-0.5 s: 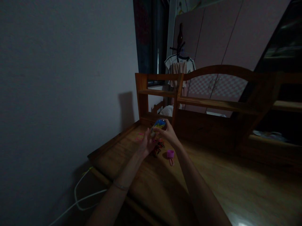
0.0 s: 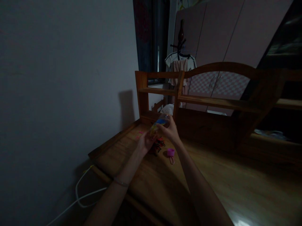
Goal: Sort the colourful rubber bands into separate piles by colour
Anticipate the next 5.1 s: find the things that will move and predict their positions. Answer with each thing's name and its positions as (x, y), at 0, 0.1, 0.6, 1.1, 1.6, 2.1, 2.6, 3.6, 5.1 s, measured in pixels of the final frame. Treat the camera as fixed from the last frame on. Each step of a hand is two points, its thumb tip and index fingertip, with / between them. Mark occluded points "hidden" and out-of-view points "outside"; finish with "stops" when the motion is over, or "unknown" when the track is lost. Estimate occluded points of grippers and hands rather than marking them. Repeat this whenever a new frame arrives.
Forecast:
left hand: (150, 131)/(152, 129) (151, 132)/(153, 129) (153, 135)/(152, 133) (144, 127)/(151, 127) (142, 127)/(150, 127) (149, 130)/(151, 129) (152, 133)/(153, 130) (147, 127)/(155, 127) (152, 131)/(154, 130)
right hand: (158, 124)/(163, 116) (158, 125)/(162, 115) (157, 126)/(162, 115) (157, 124)/(163, 118) (152, 129)/(156, 121) (156, 127)/(158, 117) (157, 129)/(158, 117) (156, 126)/(161, 121) (160, 123)/(166, 115)

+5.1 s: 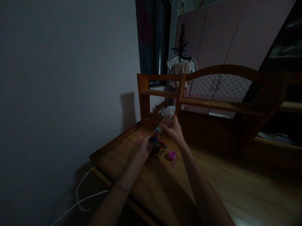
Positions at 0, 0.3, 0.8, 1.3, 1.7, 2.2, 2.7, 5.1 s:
clear plastic bottle: (166, 124) (162, 124) (165, 124) (167, 124) (168, 125) (171, 122) (173, 122) hidden
pink bottle cap with loop: (172, 156) (172, 156) (172, 156) (172, 156) (172, 156) (172, 156) (172, 157) (154, 131)
left hand: (154, 134)/(156, 132) (152, 130)/(156, 130) (152, 131)/(156, 130) (152, 133)/(156, 135) (158, 138)/(155, 137) (166, 142)/(163, 136) (176, 165)/(177, 156) (155, 136)/(156, 130)
right hand: (161, 125)/(168, 117) (157, 128)/(163, 120) (164, 124)/(169, 117) (165, 127)/(169, 115) (166, 124)/(171, 115) (175, 123)/(177, 111) (176, 127)/(178, 110) unknown

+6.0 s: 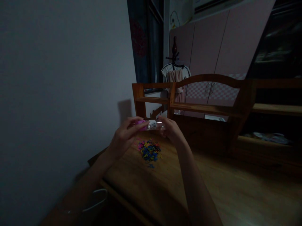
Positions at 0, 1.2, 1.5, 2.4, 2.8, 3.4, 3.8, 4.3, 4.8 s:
clear plastic bottle: (156, 125) (158, 119) (149, 126) (125, 150) (121, 154) (130, 151) stops
pink bottle cap with loop: (141, 125) (147, 114) (140, 121) hidden hidden (126, 144) stops
left hand: (142, 132)/(148, 122) (143, 115)/(143, 112) (147, 110)/(147, 108) unknown
right hand: (160, 117)/(159, 123) (164, 114)/(165, 119) (152, 131)/(154, 130) (150, 134)/(154, 139) (158, 145)/(160, 139) (149, 156)/(150, 143) (152, 146)/(151, 142) (154, 146)/(149, 137) (147, 156)/(148, 145)

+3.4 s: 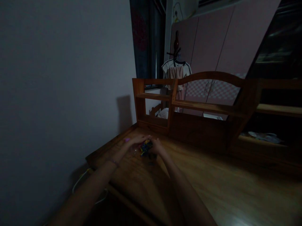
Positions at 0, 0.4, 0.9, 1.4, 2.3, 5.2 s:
right hand: (148, 153)/(149, 141) (152, 143)/(151, 139) (154, 144)/(149, 134) (147, 153)/(148, 142) (155, 154)/(153, 139) (153, 144)/(150, 139)

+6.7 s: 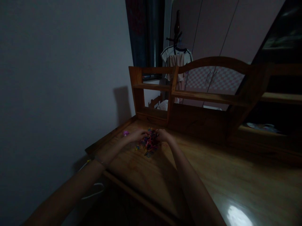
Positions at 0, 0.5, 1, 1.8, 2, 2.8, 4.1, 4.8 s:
left hand: (149, 137)/(152, 137) (145, 136)/(153, 132) (142, 133)/(145, 131) (151, 143)/(154, 137) (149, 137)/(154, 136) (153, 134)/(154, 132) (145, 131)/(144, 131) (161, 131)/(160, 131)
right hand: (158, 140)/(154, 138) (154, 147)/(150, 132) (153, 135)/(150, 133) (161, 149)/(157, 139) (156, 145)/(154, 139) (154, 133)/(152, 127) (153, 135)/(149, 131) (159, 145)/(159, 142)

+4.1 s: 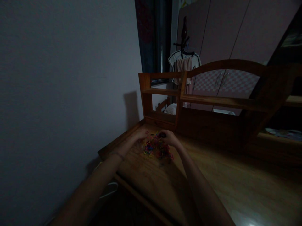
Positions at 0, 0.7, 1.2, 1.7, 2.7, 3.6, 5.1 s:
left hand: (154, 135)/(152, 135) (169, 136)/(168, 136) (154, 147)/(155, 140) (156, 141)/(158, 139) (154, 145)/(157, 141) (158, 161)/(161, 143) (156, 148)/(158, 147)
right hand: (161, 140)/(158, 136) (167, 151)/(167, 147) (169, 155)/(166, 142) (162, 141)/(160, 140) (163, 146)/(160, 146) (161, 151)/(155, 145) (161, 146)/(162, 145)

